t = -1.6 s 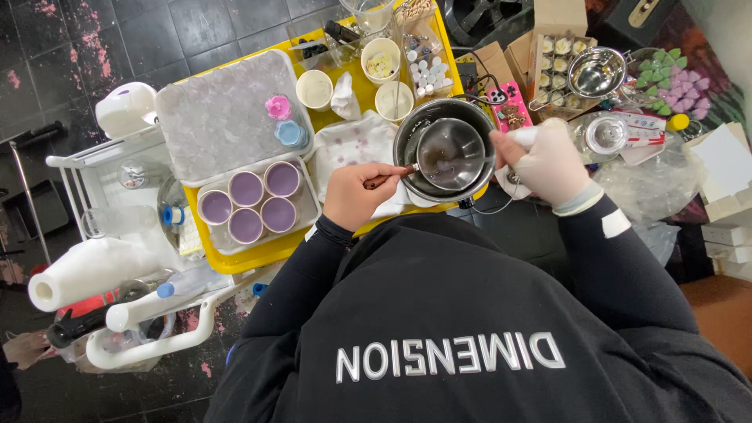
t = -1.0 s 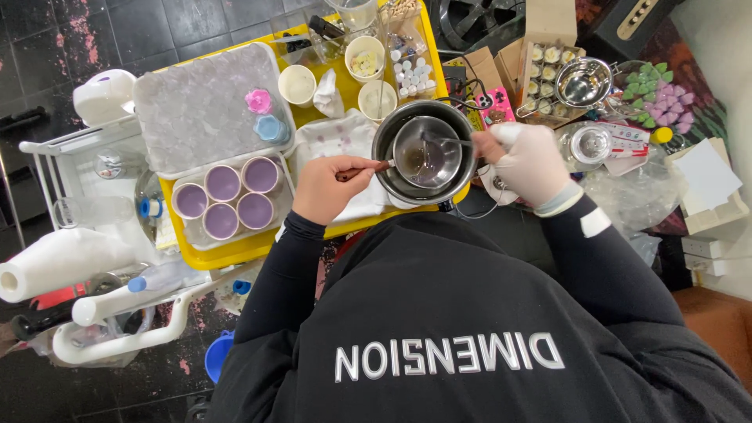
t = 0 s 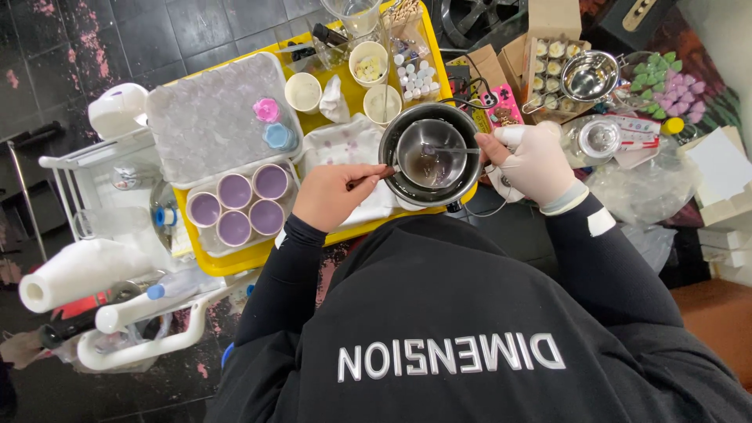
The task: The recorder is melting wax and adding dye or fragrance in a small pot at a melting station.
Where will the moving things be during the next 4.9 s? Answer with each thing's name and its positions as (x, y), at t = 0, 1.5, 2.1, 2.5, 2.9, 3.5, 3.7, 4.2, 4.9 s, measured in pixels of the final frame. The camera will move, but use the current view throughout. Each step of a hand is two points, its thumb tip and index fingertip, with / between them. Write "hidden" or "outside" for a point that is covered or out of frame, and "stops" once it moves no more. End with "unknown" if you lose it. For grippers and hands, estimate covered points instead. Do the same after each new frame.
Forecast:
thin metal stirring spoon: (461, 150) (458, 149) (457, 145) (461, 141) (453, 143) (449, 152) (448, 141) (453, 159) (456, 147)
right hand: (479, 141)/(488, 162) (476, 145)/(482, 167) (476, 143)/(482, 161) (478, 138)/(481, 157) (462, 145)/(470, 158) (459, 154)/(475, 172) (461, 140)/(469, 146) (465, 143)/(474, 170) (463, 169)/(469, 157)

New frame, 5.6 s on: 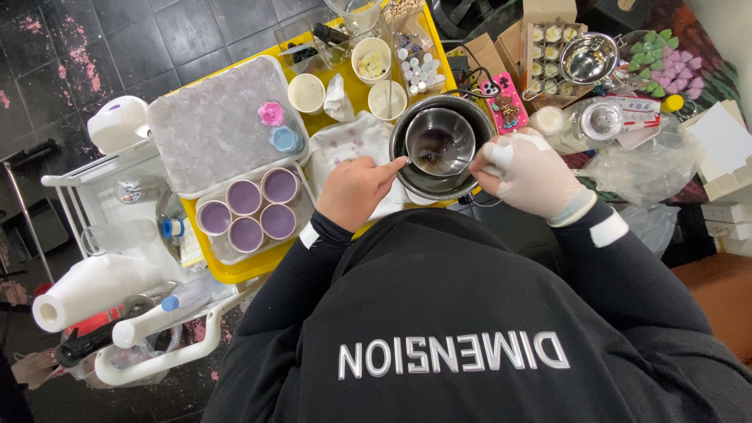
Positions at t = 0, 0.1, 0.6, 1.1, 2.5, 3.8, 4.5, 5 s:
thin metal stirring spoon: (464, 161) (464, 154) (461, 143) (464, 157) (476, 139) (471, 160) (477, 135) (461, 154)
right hand: (475, 177)/(480, 171) (475, 165)/(479, 157) (478, 140)/(505, 140) (472, 159)/(496, 153) (497, 160)/(508, 155) (479, 165)/(496, 158) (509, 122)/(511, 130) (482, 159)/(495, 154)

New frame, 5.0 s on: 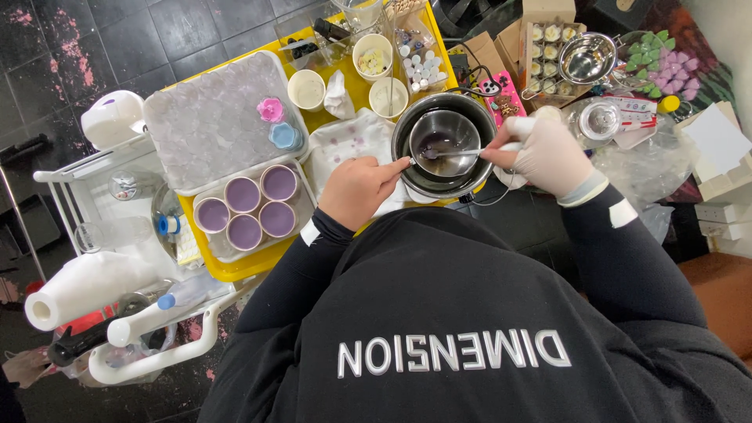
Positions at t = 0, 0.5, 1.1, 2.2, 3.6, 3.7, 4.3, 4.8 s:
thin metal stirring spoon: (463, 153) (460, 153) (466, 142) (461, 153) (482, 135) (478, 142) (480, 132) (483, 151)
right hand: (484, 158)/(497, 153) (479, 162)/(491, 160) (488, 151)/(497, 148) (477, 160)/(490, 155) (501, 140)/(509, 132) (497, 152)/(501, 142) (496, 141)/(503, 137) (494, 168)/(503, 161)

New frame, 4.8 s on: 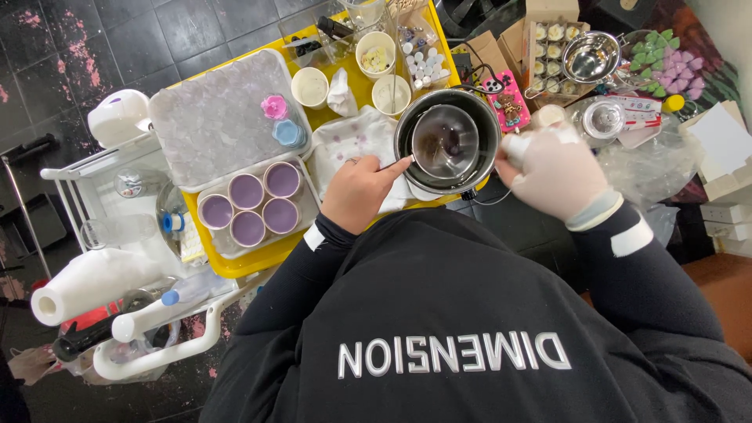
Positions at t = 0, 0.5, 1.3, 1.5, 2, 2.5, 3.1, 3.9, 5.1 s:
thin metal stirring spoon: (485, 150) (477, 144) (481, 151) (478, 165) (485, 144) (482, 152) (477, 160) (479, 162) (493, 139)
right hand: (496, 167)/(505, 160) (484, 158)/(495, 155) (494, 172)/(500, 163) (493, 183)/(494, 173) (499, 160)/(508, 153) (499, 157)/(507, 150) (492, 157)/(495, 156) (500, 187)/(505, 182) (520, 164)/(529, 161)

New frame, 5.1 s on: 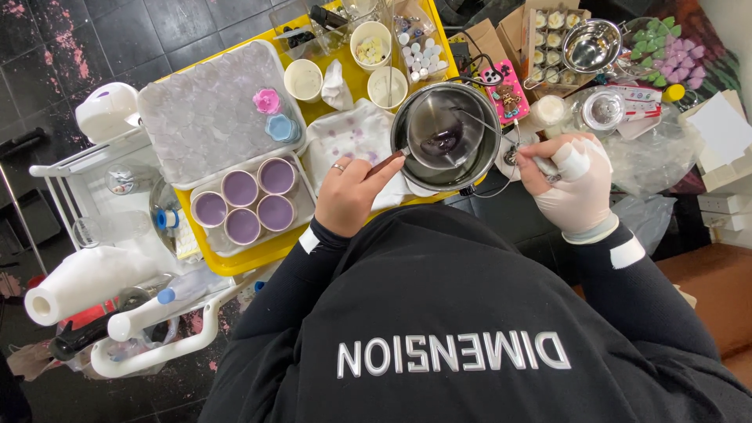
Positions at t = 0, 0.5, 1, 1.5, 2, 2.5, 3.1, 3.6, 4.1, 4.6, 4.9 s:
thin metal stirring spoon: (493, 132) (492, 133) (481, 143) (465, 153) (479, 147) (464, 154) (463, 156) (463, 155) (468, 153) (490, 142) (484, 158)
right hand: (521, 157)/(530, 154) (519, 159)/(528, 156) (503, 163)/(510, 158) (493, 156)/(494, 155) (498, 163)/(508, 158) (478, 170)/(482, 169) (479, 170)/(485, 168) (478, 167)/(484, 168) (490, 156)/(493, 161) (502, 171)/(510, 163) (503, 188)/(504, 182)

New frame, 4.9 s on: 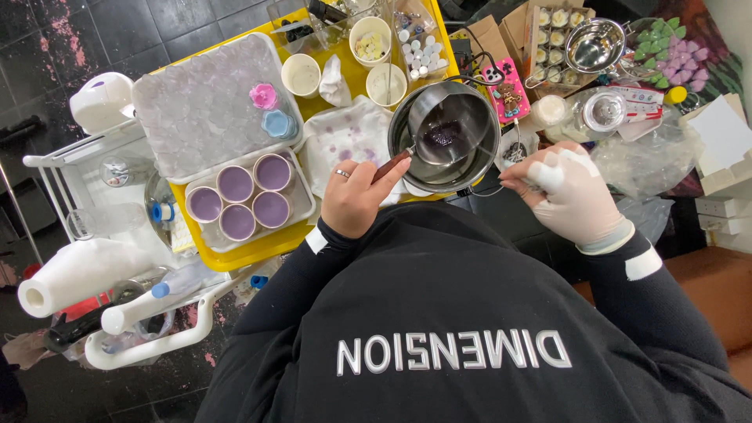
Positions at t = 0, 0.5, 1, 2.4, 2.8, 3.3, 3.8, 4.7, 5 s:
right hand: (508, 187)/(510, 181) (508, 166)/(514, 160) (515, 155)/(512, 160) (503, 162)/(512, 157) (502, 160)/(512, 155) (495, 161)/(502, 157) (495, 158)/(501, 155) (490, 174)/(494, 168) (491, 174)/(497, 168)

